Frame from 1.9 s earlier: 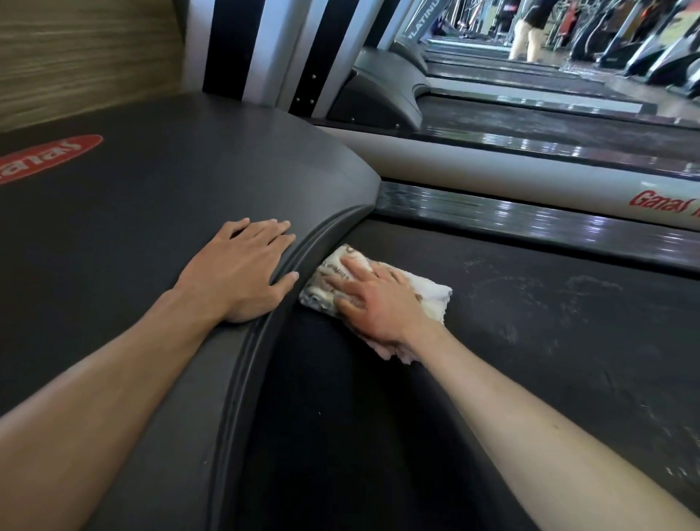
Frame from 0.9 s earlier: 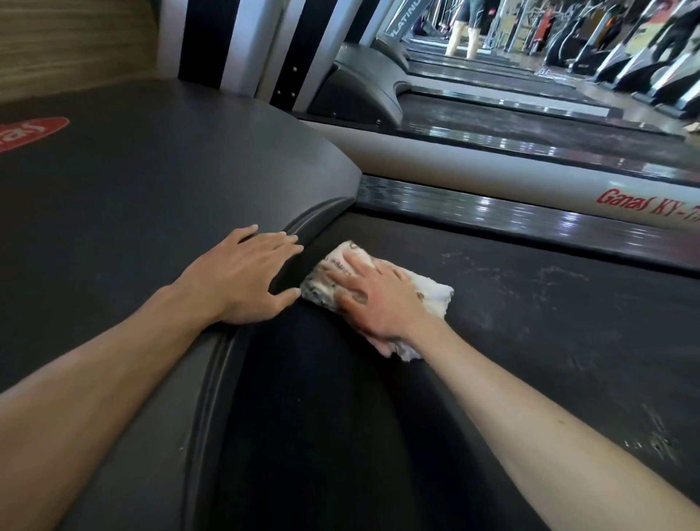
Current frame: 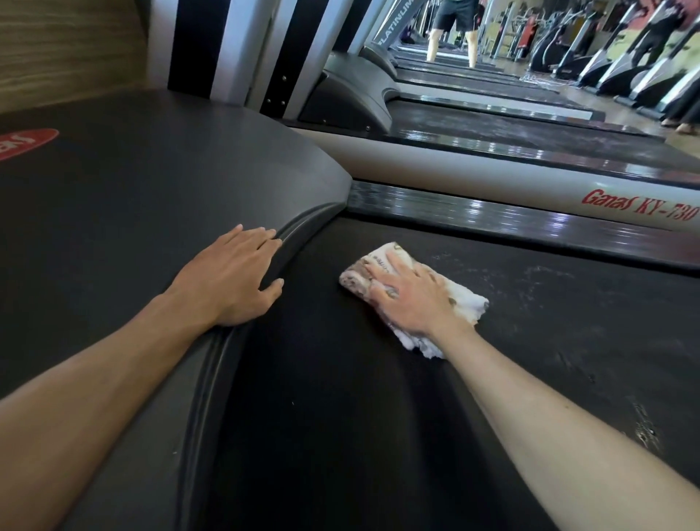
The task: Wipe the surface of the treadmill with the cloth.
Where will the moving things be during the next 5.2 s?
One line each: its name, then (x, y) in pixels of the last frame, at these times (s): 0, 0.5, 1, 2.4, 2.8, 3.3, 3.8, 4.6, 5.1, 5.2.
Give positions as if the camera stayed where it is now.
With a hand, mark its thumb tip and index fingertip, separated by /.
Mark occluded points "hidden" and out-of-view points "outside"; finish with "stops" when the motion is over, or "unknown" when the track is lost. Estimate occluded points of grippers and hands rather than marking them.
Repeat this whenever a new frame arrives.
white patterned cloth: (412, 298) (427, 293) (453, 298) (449, 286) (415, 260) (402, 255) (394, 255) (347, 279) (403, 254) (422, 258)
left hand: (286, 275)/(280, 229) (285, 276)/(278, 229) (286, 275)/(280, 228) (287, 282)/(285, 241) (280, 282)/(286, 246) (279, 280)/(285, 246) (273, 277)/(286, 244) (271, 272)/(285, 243) stops
right hand: (374, 283)/(366, 262) (390, 276)/(382, 261) (416, 279)/(409, 259) (417, 272)/(406, 255) (378, 245)/(378, 232) (364, 236)/(365, 228) (359, 237)/(357, 225) (304, 275)/(297, 262) (372, 232)/(369, 219) (390, 235)/(389, 222)

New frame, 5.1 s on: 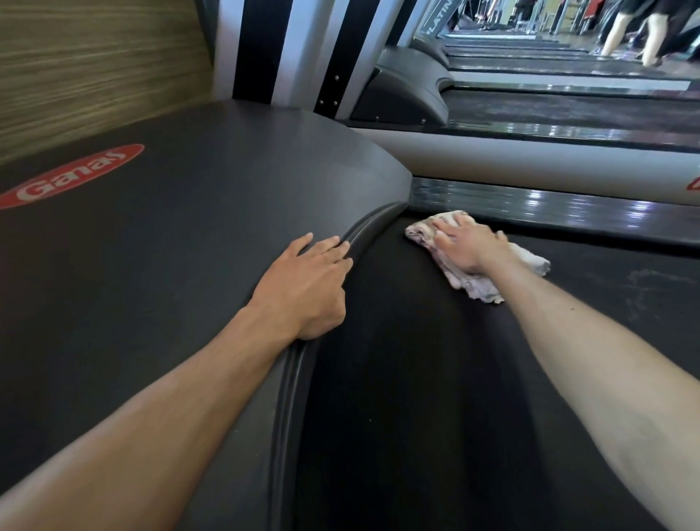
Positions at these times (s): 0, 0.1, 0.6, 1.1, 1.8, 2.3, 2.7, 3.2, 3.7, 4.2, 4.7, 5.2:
white patterned cloth: (476, 255) (499, 259) (551, 273) (439, 300) (479, 376) (689, 435) outside outside outside outside outside outside
left hand: (341, 277)/(355, 247) (341, 276)/(355, 246) (344, 271)/(352, 247) (348, 267)/(353, 247) (365, 296)/(368, 259) (583, 294)/(557, 235) outside/(667, 286) (693, 415)/(633, 346) (610, 403)/(570, 342) (614, 401)/(570, 343) (602, 400)/(569, 344) (614, 415)/(587, 357)
right hand: (441, 232)/(436, 217) (461, 234)/(458, 220) (515, 242)/(516, 237) (395, 292)/(383, 271) (432, 360)/(406, 330) (632, 405)/(588, 362) outside/(678, 363) outside outside outside outside outside

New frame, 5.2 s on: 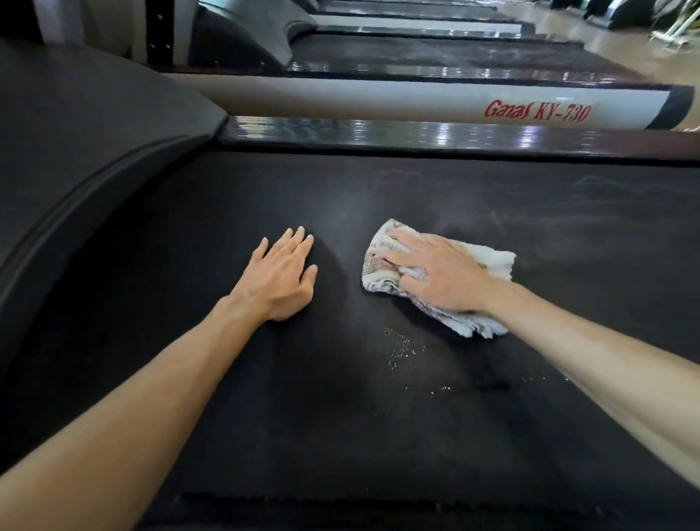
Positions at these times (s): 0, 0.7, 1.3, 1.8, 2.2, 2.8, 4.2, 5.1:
white patterned cloth: (437, 277) (437, 331) (428, 313) (418, 347) (430, 390) (394, 410) (440, 363) (428, 283)
left hand: (310, 262)/(305, 230) (307, 277)/(306, 240) (306, 286)/(307, 250) (306, 283)/(311, 248) (274, 274)/(274, 239) (266, 275)/(267, 243) (273, 282)/(274, 245) (288, 274)/(287, 231)
right hand: (401, 274)/(375, 254) (409, 339)/(367, 316) (390, 314)/(358, 296) (376, 356)/(342, 341) (390, 404)/(350, 385) (349, 419)/(311, 398) (395, 365)/(359, 344) (391, 279)/(367, 259)

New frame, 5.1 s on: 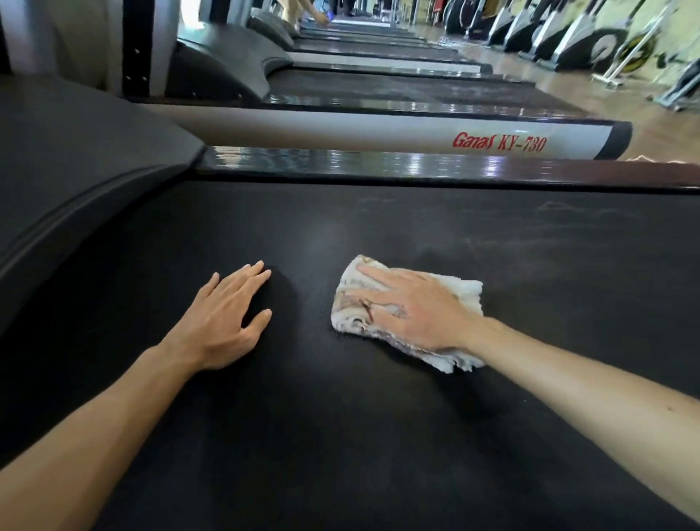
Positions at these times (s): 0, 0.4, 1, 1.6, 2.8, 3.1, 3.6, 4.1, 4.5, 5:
white patterned cloth: (408, 312) (411, 301) (395, 243) (384, 221) (375, 224) (361, 216) (383, 222) (401, 232) (393, 232) (431, 278)
left hand: (267, 306)/(266, 263) (284, 268)/(276, 233) (306, 244)/(294, 213) (309, 240)/(289, 213) (307, 238)/(290, 210) (309, 239)/(291, 211) (311, 241)/(290, 213) (309, 242)/(291, 210) (309, 243)/(291, 213) (320, 246)/(313, 222)
right hand: (372, 309)/(348, 289) (379, 296)/(353, 280) (360, 227)/(353, 213) (351, 206)/(351, 195) (345, 215)/(334, 206) (332, 207)/(327, 191) (354, 212)/(345, 205) (371, 226)/(361, 211) (366, 226)/(357, 211) (399, 272)/(382, 253)

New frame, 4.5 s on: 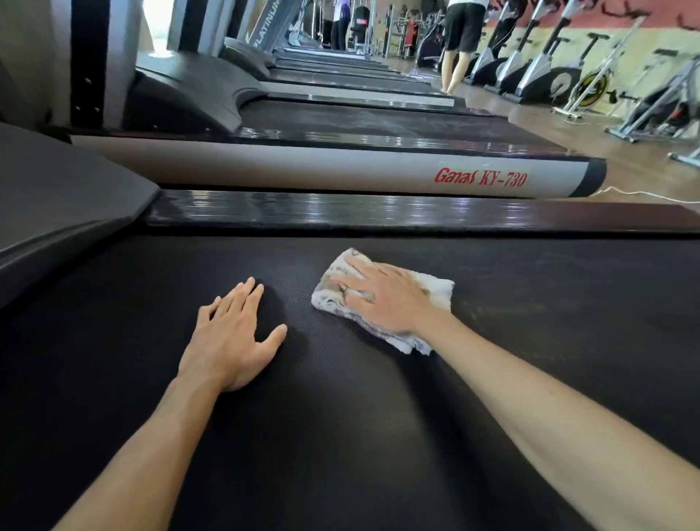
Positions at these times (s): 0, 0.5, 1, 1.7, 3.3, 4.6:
white patterned cloth: (383, 299) (435, 368) (484, 387) (495, 384) outside outside
left hand: (281, 320)/(259, 279) (295, 328)/(287, 293) (380, 402)/(347, 335) (386, 404)/(352, 336) (418, 419)/(400, 361) (418, 418)/(403, 361)
right hand: (350, 294)/(339, 273) (396, 362)/(373, 334) (443, 375)/(416, 344) (452, 368)/(427, 339) outside/(523, 507) outside

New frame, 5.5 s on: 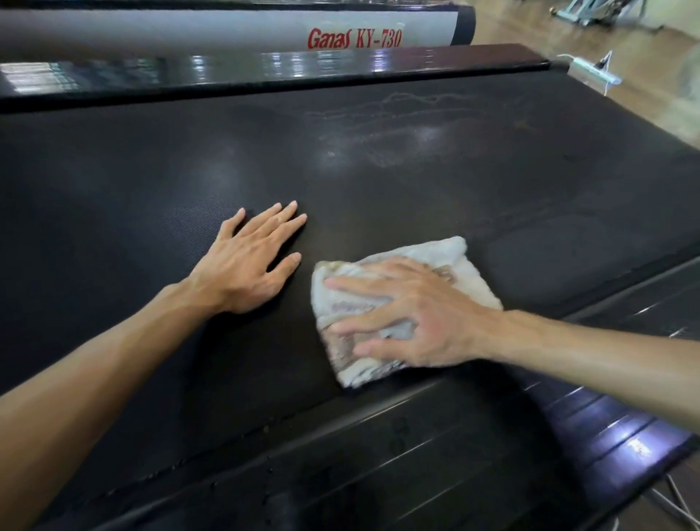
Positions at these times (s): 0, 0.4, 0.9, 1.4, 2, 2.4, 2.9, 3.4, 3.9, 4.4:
white patterned cloth: (401, 309) (429, 286) (422, 224) (420, 193) (383, 155) (378, 149) (353, 135) (340, 125) (321, 117) (317, 114)
left hand: (296, 253)/(303, 212) (287, 234)/(286, 196) (301, 199)/(282, 168) (292, 186)/(269, 155) (274, 152)/(247, 126) (271, 149)/(238, 122) (272, 150)/(241, 123) (248, 131)/(215, 111) (245, 142)/(196, 113) (244, 143)/(193, 110)
right hand: (353, 339)/(332, 323) (387, 304)/(365, 291) (379, 224)/(353, 221) (385, 184)/(360, 178) (343, 139)/(330, 132) (340, 134)/(328, 127) (315, 120)/(304, 113) (302, 109)/(294, 102) (278, 97)/(281, 96) (275, 93)/(277, 91)

